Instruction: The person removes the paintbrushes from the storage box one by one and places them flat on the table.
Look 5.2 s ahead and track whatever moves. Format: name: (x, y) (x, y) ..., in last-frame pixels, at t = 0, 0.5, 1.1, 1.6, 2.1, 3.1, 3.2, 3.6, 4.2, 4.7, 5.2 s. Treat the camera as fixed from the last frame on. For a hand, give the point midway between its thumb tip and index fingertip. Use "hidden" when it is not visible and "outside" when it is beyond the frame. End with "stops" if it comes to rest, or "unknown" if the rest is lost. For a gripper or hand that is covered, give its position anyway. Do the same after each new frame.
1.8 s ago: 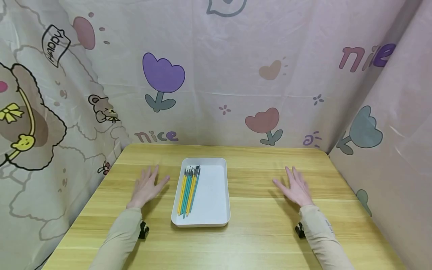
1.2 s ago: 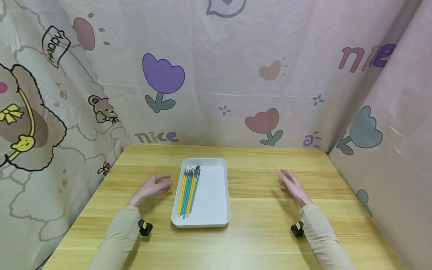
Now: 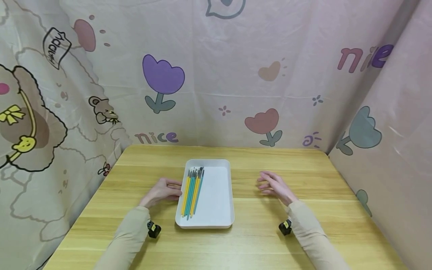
green paintbrush: (199, 191) (199, 191) (199, 191) (199, 191) (199, 191) (202, 192) (202, 192) (204, 193) (205, 193) (207, 190) (211, 189)
right hand: (258, 174) (236, 172) (212, 175) (203, 178) (200, 182) (198, 186) (199, 186) (199, 184) (198, 185) (201, 185) (205, 184)

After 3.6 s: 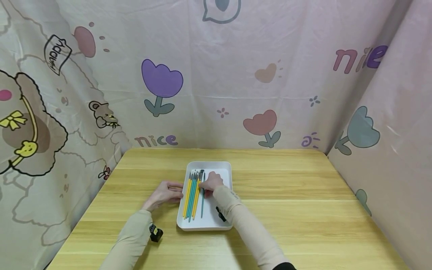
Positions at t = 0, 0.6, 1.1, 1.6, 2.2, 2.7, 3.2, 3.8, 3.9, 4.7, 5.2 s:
green paintbrush: (203, 194) (204, 194) (206, 191) (210, 190) (221, 189) (232, 191) (241, 193) (247, 197) stops
right hand: (198, 186) (198, 187) (201, 187) (204, 185) (216, 184) (226, 186) (237, 189) (242, 193) stops

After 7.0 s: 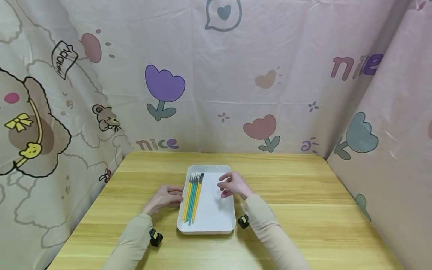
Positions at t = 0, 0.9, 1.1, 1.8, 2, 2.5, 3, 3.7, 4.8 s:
thick yellow paintbrush: (198, 198) (198, 198) (198, 198) (198, 198) (198, 198) (200, 198) (205, 193) (218, 186) (247, 195)
right hand: (214, 185) (197, 185) (195, 187) (195, 191) (194, 190) (195, 189) (199, 185) (213, 179) (242, 188)

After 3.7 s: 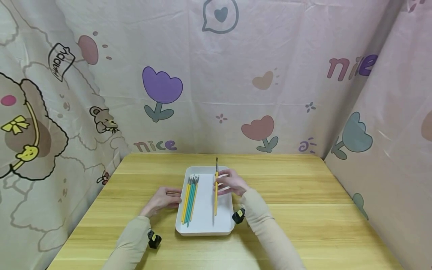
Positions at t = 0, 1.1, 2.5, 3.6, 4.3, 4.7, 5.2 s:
thick yellow paintbrush: (217, 187) (245, 195) (250, 202) stops
right hand: (211, 180) (240, 189) (246, 198) (245, 196) (244, 187) (237, 182) (226, 179)

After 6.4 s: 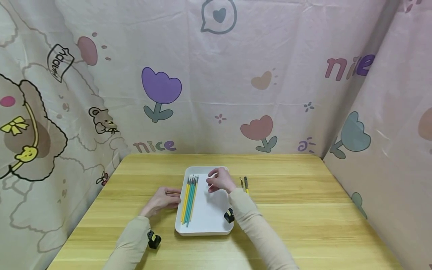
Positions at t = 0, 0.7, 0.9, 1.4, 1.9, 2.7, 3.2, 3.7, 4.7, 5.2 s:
thin yellow paintbrush: (194, 197) (194, 197) (194, 197) (194, 197) (194, 197) (197, 199) (198, 198) (200, 196) (219, 191) (235, 192)
right hand: (202, 180) (195, 186) (194, 188) (192, 193) (192, 194) (191, 192) (193, 190) (196, 189) (213, 184) (229, 186)

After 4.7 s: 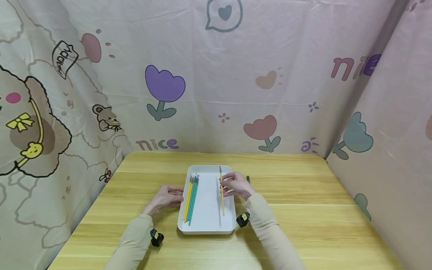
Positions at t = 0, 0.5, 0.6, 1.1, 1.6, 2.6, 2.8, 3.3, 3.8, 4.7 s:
thin yellow paintbrush: (222, 191) (238, 191) (241, 192) (251, 195) (254, 197) (256, 202) stops
right hand: (216, 184) (231, 185) (235, 185) (246, 188) (248, 193) (250, 197) (250, 197) (250, 199) (250, 198) (244, 188)

